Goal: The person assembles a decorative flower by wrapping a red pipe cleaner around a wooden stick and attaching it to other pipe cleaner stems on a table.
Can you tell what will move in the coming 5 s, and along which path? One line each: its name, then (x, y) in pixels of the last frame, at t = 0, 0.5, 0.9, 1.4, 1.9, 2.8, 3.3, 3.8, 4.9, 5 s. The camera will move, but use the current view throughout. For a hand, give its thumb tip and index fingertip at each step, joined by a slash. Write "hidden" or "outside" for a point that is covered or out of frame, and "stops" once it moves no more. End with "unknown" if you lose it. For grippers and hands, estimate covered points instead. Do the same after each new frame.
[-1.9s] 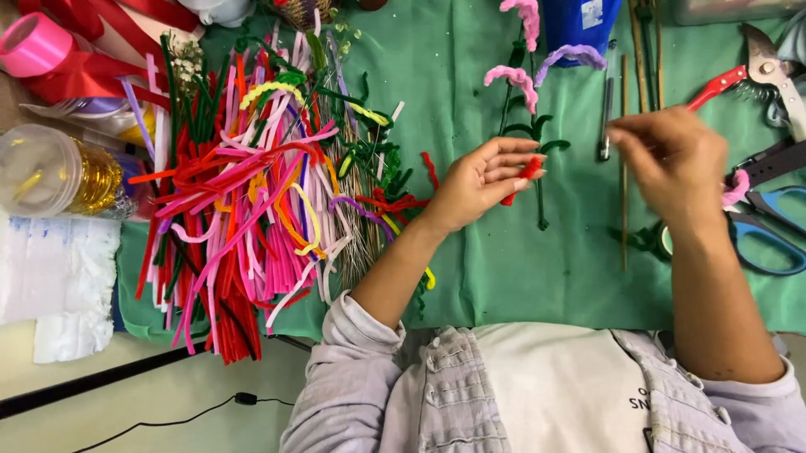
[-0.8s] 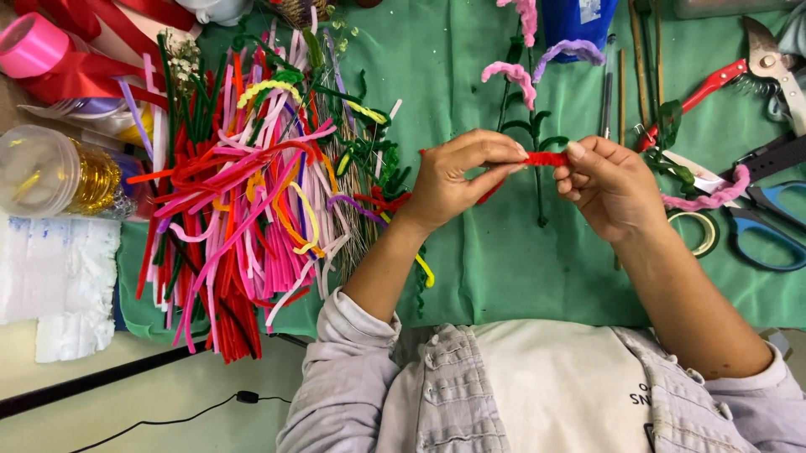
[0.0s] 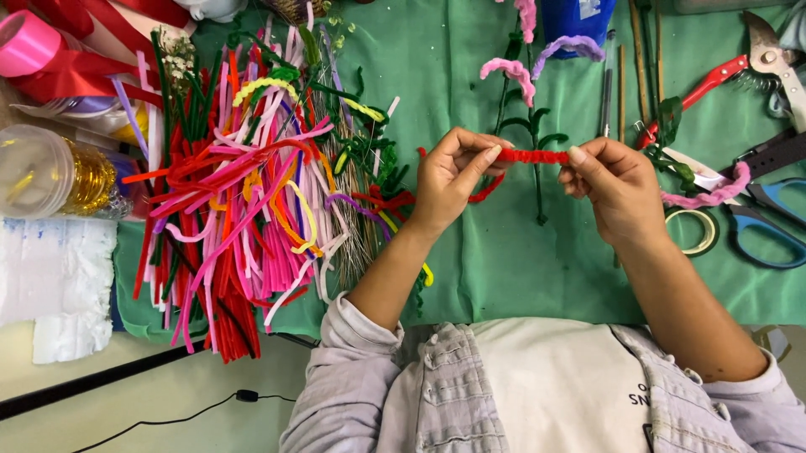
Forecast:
straight coiled red pipe cleaner: (534, 156) (537, 152) (543, 153) (543, 157) (534, 159) (548, 171) (535, 205) stops
curved coiled red pipe cleaner: (496, 181) (496, 181) (496, 181) (496, 181) (496, 181) (496, 181) (496, 181) (496, 181) (594, 98) (559, 103)
left hand: (493, 153)/(493, 153) (488, 151)/(483, 151) (485, 153)/(479, 155) (495, 157)/(493, 154) (513, 172)/(508, 149) (501, 181)/(499, 181) (467, 162)/(469, 160) (470, 200)/(461, 197) (475, 196)/(468, 193) (470, 194)/(468, 189)
right hand: (573, 152)/(571, 165) (588, 145)/(588, 160) (602, 143)/(602, 157) (597, 148)/(597, 157) (572, 162)/(574, 149) (600, 164)/(606, 155) (579, 189)/(568, 180) (565, 168)/(564, 158) (588, 144)/(589, 113) (571, 150)/(569, 117)

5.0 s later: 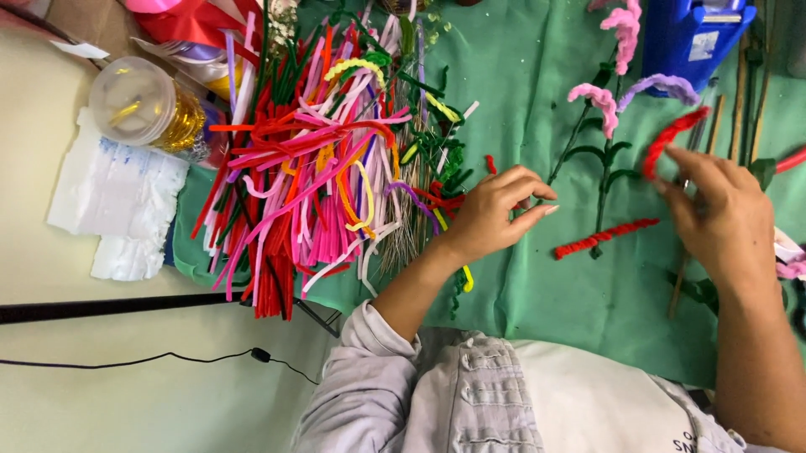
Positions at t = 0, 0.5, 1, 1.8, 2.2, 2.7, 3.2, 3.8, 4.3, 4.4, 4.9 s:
long red pipe cleaner: hidden hidden hidden hidden hidden hidden hidden (536, 83) (606, 199) (621, 212) outside
left hand: (553, 207)/(552, 202) (295, 46)/(296, 34) (284, 84)/(270, 64) (288, 90)/(277, 94) (268, 64)/(259, 70) (274, 79)/(275, 82) outside (508, 12)/(492, 0) (602, 120)/(607, 112) (611, 139)/(613, 133) (605, 167)/(622, 162)
right hand: (662, 187)/(670, 153) (667, 182)/(667, 170) (666, 179)/(665, 169) (660, 184)/(659, 173) (660, 182)/(659, 172) (663, 184)/(662, 174) (667, 184)/(667, 171) (677, 187)/(667, 173) (601, 236)/(595, 229) (604, 240)/(596, 218) (783, 180)/(779, 175)

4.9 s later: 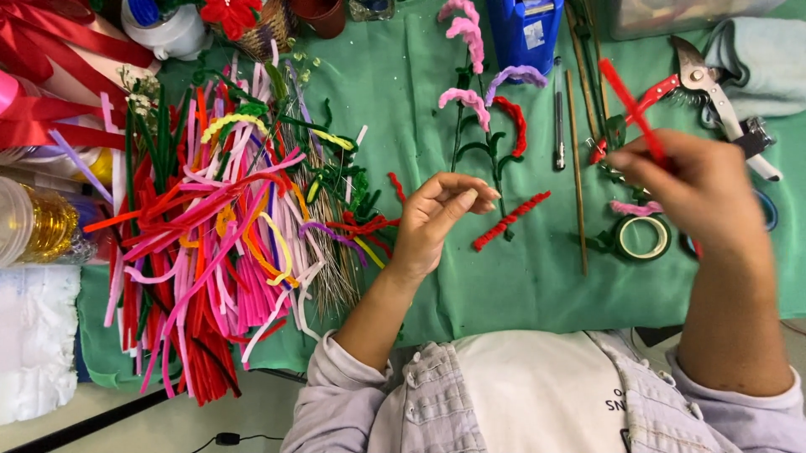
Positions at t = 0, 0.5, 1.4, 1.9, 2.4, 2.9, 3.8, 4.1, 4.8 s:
long red pipe cleaner: (655, 148) (627, 195) (632, 190) (632, 181) (556, 217) (551, 189) (570, 239) (574, 242) (597, 154)
thin wooden stick: (577, 172) (577, 172) (585, 171) (591, 160) (505, 190) (479, 213) (497, 204) (505, 210) (596, 127)
left hand: (470, 195)/(482, 187) (458, 192)/(468, 187) (454, 188)/(464, 182) (504, 210)/(511, 188) (473, 178)/(469, 135) (469, 184)/(478, 145) (495, 196)/(515, 160) (504, 199)/(525, 173) (520, 221)/(530, 196)
right hand: (618, 164)/(615, 158) (577, 191)/(602, 195) (599, 183)/(617, 195) (606, 183)/(608, 189) (521, 223)/(520, 223) (531, 186)/(527, 185) (520, 216)/(514, 211) (510, 218)/(513, 202) (583, 146)/(587, 145)

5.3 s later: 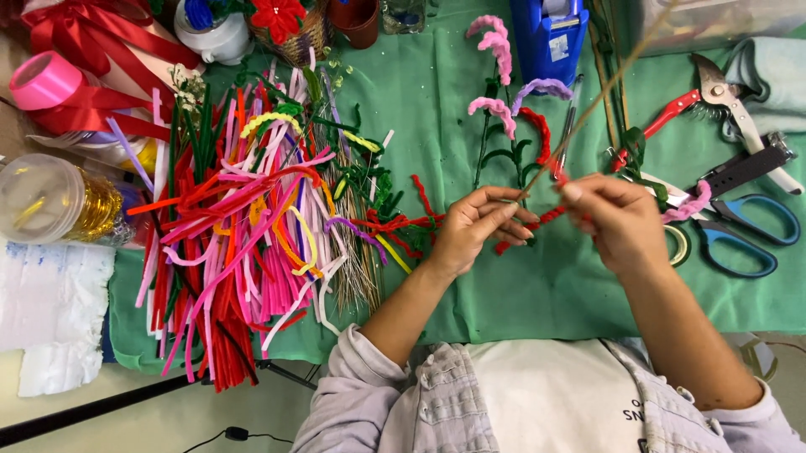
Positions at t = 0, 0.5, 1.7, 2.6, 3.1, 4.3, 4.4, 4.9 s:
long red pipe cleaner: (579, 208) (594, 255) (595, 258) (592, 261) (589, 260) (608, 115) (560, 100) (603, 238)
thin wooden stick: (597, 101) (610, 108) (642, 132) (646, 139) (645, 175) (644, 184) (638, 177) (631, 180)
left hand: (512, 209)/(523, 197) (511, 208)/(520, 197) (522, 212)/(527, 214) (514, 207)/(517, 230) (509, 206)/(514, 232) (508, 219)/(518, 212) (511, 214)/(517, 210) (516, 221)/(515, 239)
right hand: (568, 192)/(566, 195) (535, 217)/(537, 197) (532, 218)/(532, 212) (525, 225)/(530, 215) (522, 229)/(524, 217) (559, 225)/(566, 214) (549, 240)/(551, 227) (530, 223)/(532, 215)

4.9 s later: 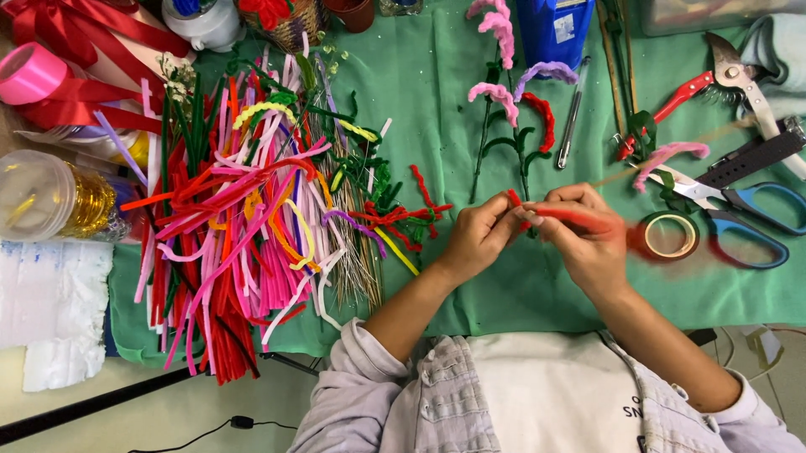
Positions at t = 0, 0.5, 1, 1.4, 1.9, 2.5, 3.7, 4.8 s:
long red pipe cleaner: (611, 229) (663, 132) (614, 261) (620, 243) (632, 204) (570, 119) (675, 141) (633, 225)
thin wooden stick: (642, 167) (650, 142) (640, 130) (659, 132) (665, 184) (668, 228) (669, 150) (659, 149)
left hand: (520, 211)/(519, 230) (523, 201)/(533, 210) (522, 201)/(526, 212) (521, 202)/(529, 218) (528, 211)/(530, 231) (544, 220)/(542, 239) (529, 210)/(537, 211) (529, 194)/(527, 230)
right hand: (534, 214)/(537, 205) (533, 213)/(538, 204) (524, 221)/(531, 212) (542, 221)/(543, 223) (553, 222)/(548, 218) (549, 220)/(554, 216) (541, 204)/(546, 198) (543, 198)/(542, 203)

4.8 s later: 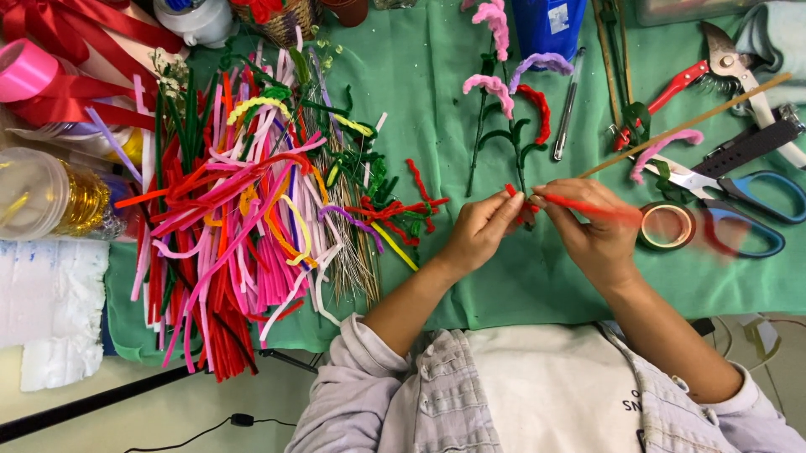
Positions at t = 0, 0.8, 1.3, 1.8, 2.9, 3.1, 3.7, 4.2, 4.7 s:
long red pipe cleaner: (630, 218) (655, 319) (627, 323) (669, 202) (600, 167) (602, 116) (662, 170) (670, 152) (670, 192)
thin wooden stick: (655, 141) (655, 154) (657, 147) (651, 105) (663, 200) (662, 200) (662, 166) (664, 159) (658, 166)
left hand: (526, 188)/(524, 225) (514, 205)/(521, 227) (510, 196)/(521, 210) (503, 190)/(518, 206) (525, 211)/(533, 231) (529, 211)/(535, 230) (520, 201)/(520, 214) (519, 201)/(517, 213) (520, 201)/(524, 216)
right hand: (539, 192)/(539, 197) (537, 216)/(540, 216) (536, 226)/(536, 221) (545, 213)/(542, 203) (543, 211)/(540, 207) (548, 204)/(550, 202) (565, 209)/(549, 189) (598, 190)/(552, 194) (544, 207)/(554, 195)

